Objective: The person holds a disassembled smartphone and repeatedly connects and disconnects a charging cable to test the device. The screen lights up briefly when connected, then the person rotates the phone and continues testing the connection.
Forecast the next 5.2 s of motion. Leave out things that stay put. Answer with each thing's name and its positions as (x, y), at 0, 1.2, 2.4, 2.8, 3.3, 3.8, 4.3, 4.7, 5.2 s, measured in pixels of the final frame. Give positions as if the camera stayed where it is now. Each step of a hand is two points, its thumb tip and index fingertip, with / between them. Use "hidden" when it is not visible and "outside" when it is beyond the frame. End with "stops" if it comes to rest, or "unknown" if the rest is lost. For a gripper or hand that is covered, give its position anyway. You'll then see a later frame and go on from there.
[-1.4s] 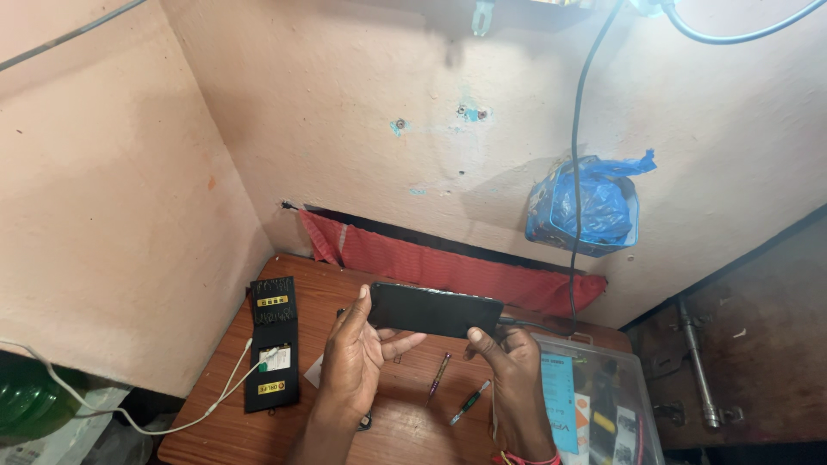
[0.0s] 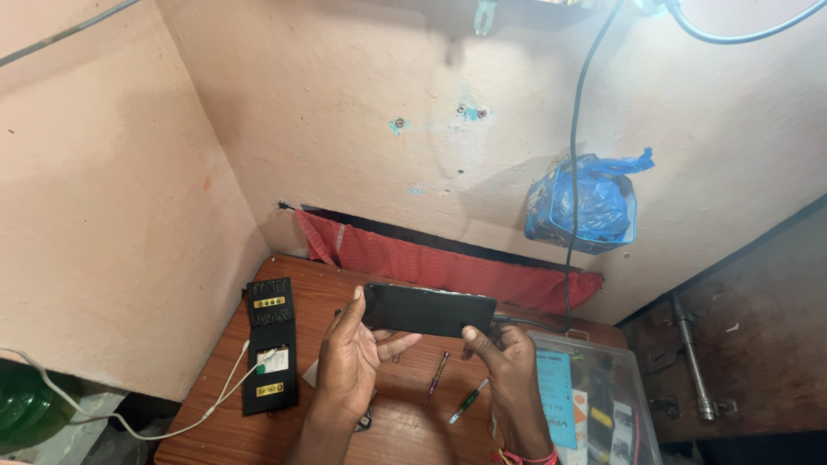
black disassembled smartphone: (429, 311) (429, 310) (430, 309) (420, 318) (411, 325) (405, 323) (408, 320) (416, 319) (399, 317)
black charging cable: (575, 194) (574, 197) (570, 197) (554, 193) (549, 198) (541, 195) (554, 201) (567, 203) (561, 195)
left hand: (355, 292)/(387, 297) (357, 292)/(386, 296) (340, 291)/(387, 294) (434, 341)/(435, 317) (456, 332)/(457, 332) (455, 333)/(450, 322) (453, 337)/(445, 311) (461, 339)/(456, 317) (444, 330)/(434, 308)
right hand: (465, 329)/(465, 329) (466, 330)/(466, 332) (469, 325)/(469, 322) (466, 328)/(468, 325) (461, 338)/(460, 336) (495, 331)/(490, 312) (485, 345)/(490, 324) (488, 346)/(499, 329) (506, 321)/(499, 313)

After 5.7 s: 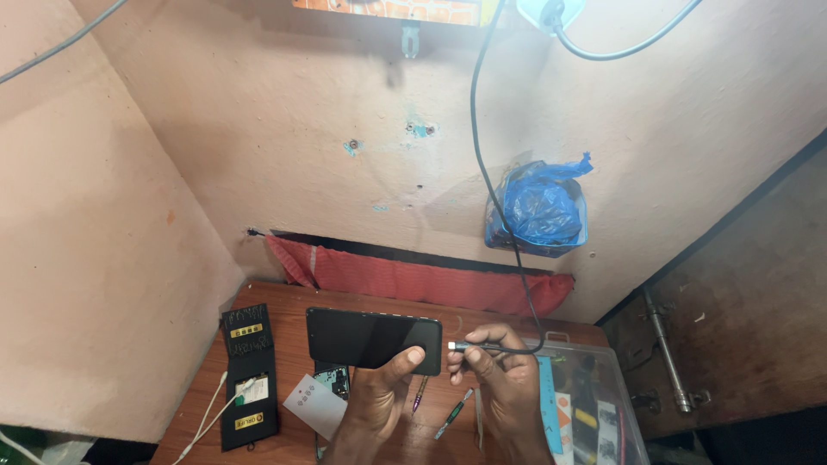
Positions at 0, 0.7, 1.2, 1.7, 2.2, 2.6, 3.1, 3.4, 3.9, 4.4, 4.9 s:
black disassembled smartphone: (373, 341) (378, 338) (381, 338) (384, 336) (386, 335) (385, 336) (393, 336) (397, 331) (410, 323) stops
black charging cable: (499, 209) (504, 210) (507, 208) (509, 210) (513, 210) (511, 210) (523, 212) (517, 215) (526, 224) (530, 223) (533, 222)
left hand: (417, 354)/(408, 332) (417, 352)/(416, 339) (426, 352)/(425, 336) (429, 354)/(426, 335) (431, 354)/(426, 330) (433, 352)/(428, 330) (434, 350)/(433, 333) (427, 349)/(435, 343) (425, 341)/(433, 344) (432, 339)/(438, 332) (437, 340)/(443, 323)
right hand: (472, 350)/(469, 339) (462, 356)/(462, 344) (466, 357)/(471, 345) (473, 358)/(476, 346) (474, 356)/(476, 344) (473, 353)/(478, 342) (479, 356)/(481, 346) (480, 359)/(483, 351) (470, 368)/(473, 352) (473, 361)/(475, 346) (474, 357)/(478, 343)

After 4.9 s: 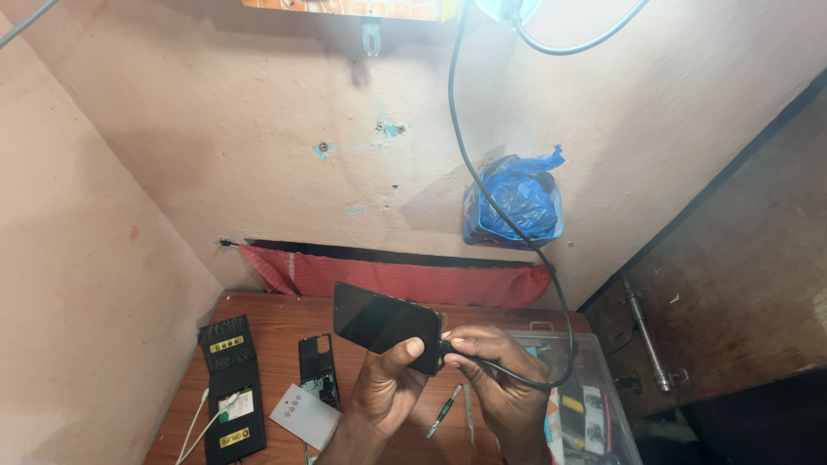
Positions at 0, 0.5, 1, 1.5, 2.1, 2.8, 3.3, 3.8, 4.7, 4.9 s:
black disassembled smartphone: (386, 327) (381, 325) (374, 338) (376, 343) (391, 341) (376, 368) (386, 353) (407, 332) (386, 341) (387, 341)
black charging cable: (504, 218) (492, 206) (481, 205) (486, 206) (492, 206) (493, 241) (500, 221) (512, 201) (493, 202) (494, 201)
left hand: (416, 343)/(421, 325) (429, 343)/(426, 323) (428, 345)/(422, 343) (428, 358)/(431, 339) (399, 362)/(411, 328) (332, 335)/(364, 297) (337, 338)/(361, 298) (322, 328)/(352, 338) (302, 330)/(352, 337) (307, 327)/(355, 335)
right hand: (452, 359)/(456, 344) (455, 366)/(466, 318) (439, 358)/(438, 343) (437, 361)/(435, 351) (445, 359)/(443, 347) (428, 396)/(440, 373) (441, 372)/(447, 360) (452, 344)/(451, 343) (435, 354)/(432, 354) (436, 355)/(432, 353)

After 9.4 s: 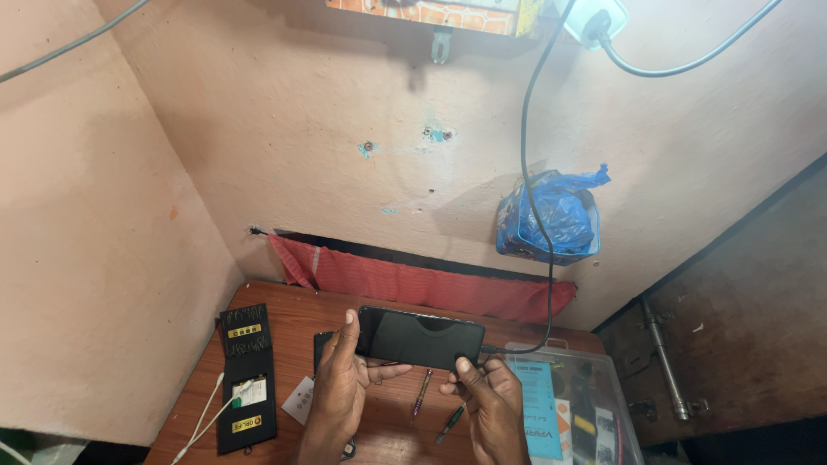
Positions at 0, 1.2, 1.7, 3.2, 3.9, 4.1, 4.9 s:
black disassembled smartphone: (420, 338) (420, 338) (421, 338) (421, 345) (390, 340) stops
black charging cable: (536, 213) (538, 214) (539, 214) (554, 210) (528, 192) stops
left hand: (347, 315)/(386, 330) (348, 314)/(387, 330) (350, 314)/(390, 331) (345, 329)/(391, 335) (314, 333)/(358, 331) stops
right hand: (464, 359)/(460, 360) (464, 359)/(461, 358) (464, 358)/(461, 359) (465, 360)/(465, 357) (435, 352)/(432, 349) stops

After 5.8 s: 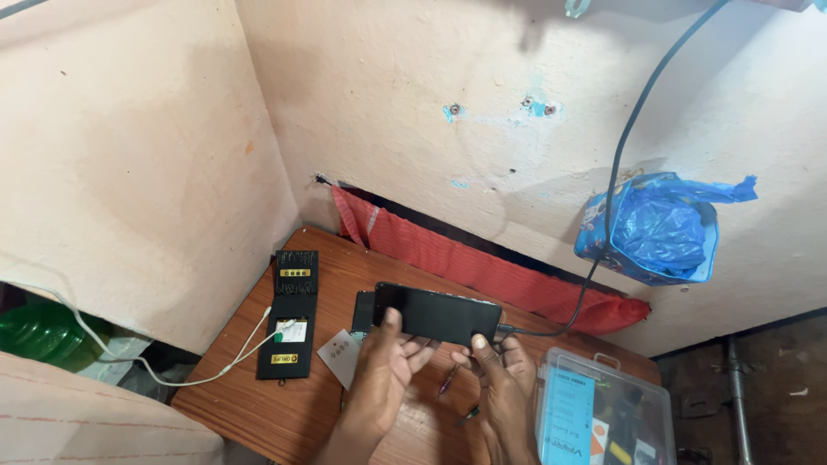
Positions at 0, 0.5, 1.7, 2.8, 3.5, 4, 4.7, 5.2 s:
black disassembled smartphone: (437, 315) (426, 321) (409, 311) stops
black charging cable: (610, 196) (602, 191) (597, 189) (599, 186) (605, 185) (604, 186) (597, 184) (594, 183)
left hand: (389, 312)/(420, 312) (462, 340)/(462, 337) (450, 334)/(451, 318) (448, 337)/(447, 308) stops
right hand: (477, 336)/(478, 330) (470, 344)/(469, 337) (482, 345)/(486, 323) (482, 356)/(490, 325) (481, 352)/(485, 337) (488, 352)/(487, 332) stops

